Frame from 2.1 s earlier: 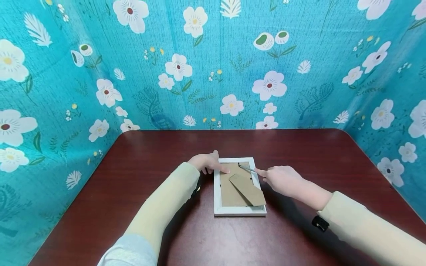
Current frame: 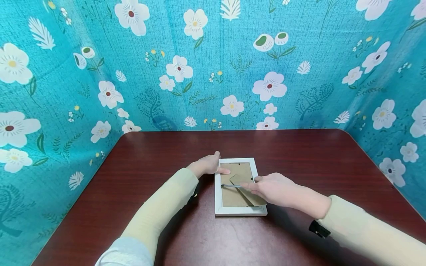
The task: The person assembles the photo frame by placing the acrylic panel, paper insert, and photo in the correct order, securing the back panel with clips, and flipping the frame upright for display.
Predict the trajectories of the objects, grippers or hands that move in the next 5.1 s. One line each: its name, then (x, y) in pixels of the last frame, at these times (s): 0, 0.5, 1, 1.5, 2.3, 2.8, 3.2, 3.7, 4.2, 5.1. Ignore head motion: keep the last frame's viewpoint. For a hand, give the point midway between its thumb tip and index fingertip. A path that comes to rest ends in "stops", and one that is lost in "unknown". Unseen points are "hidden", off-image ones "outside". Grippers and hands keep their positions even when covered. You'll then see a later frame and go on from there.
black and yellow screwdriver: (245, 187) (245, 189) (246, 190) (249, 188) (268, 191) (275, 200) stops
right hand: (251, 191) (252, 192) (254, 193) (254, 191) (275, 194) (282, 203) stops

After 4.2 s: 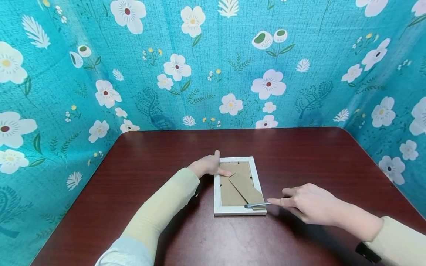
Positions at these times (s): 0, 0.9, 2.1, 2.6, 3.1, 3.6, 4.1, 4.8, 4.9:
black and yellow screwdriver: (273, 203) (274, 201) (273, 200) (273, 196) (286, 179) (296, 168) stops
right hand: (281, 205) (283, 203) (282, 203) (281, 200) (287, 181) (295, 168) (299, 164) stops

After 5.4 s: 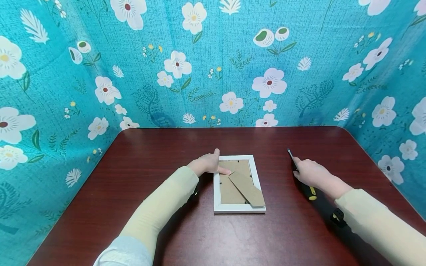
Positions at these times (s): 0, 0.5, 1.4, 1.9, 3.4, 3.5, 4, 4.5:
left hand: (228, 161) (228, 162) (228, 161) (226, 162) (219, 175) (219, 174) stops
right hand: (298, 165) (298, 165) (298, 160) (282, 155) (238, 157) stops

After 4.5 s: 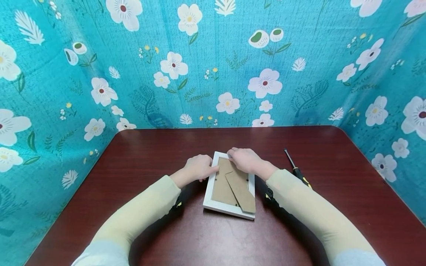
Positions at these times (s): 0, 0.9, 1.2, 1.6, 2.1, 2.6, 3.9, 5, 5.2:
white photo frame: (231, 184) (232, 180) (231, 179) (225, 176) (222, 170) (225, 171) (229, 167) stops
left hand: (217, 171) (219, 183) (219, 181) (217, 176) (221, 168) (232, 173) (228, 169) (217, 165) (217, 165)
right hand: (233, 159) (233, 154) (232, 152) (233, 149) (234, 147) (236, 136) (246, 140) (252, 142) (252, 143)

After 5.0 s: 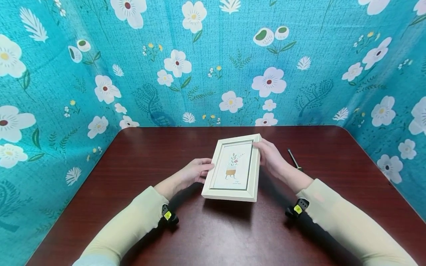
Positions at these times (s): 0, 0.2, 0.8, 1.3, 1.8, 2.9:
white photo frame: (234, 167) (234, 167) (235, 170) (237, 175) (238, 177) (237, 179)
left hand: (220, 164) (219, 164) (219, 166) (221, 171) stops
right hand: (255, 141) (255, 142) (255, 155) (255, 163) (256, 162) (254, 166)

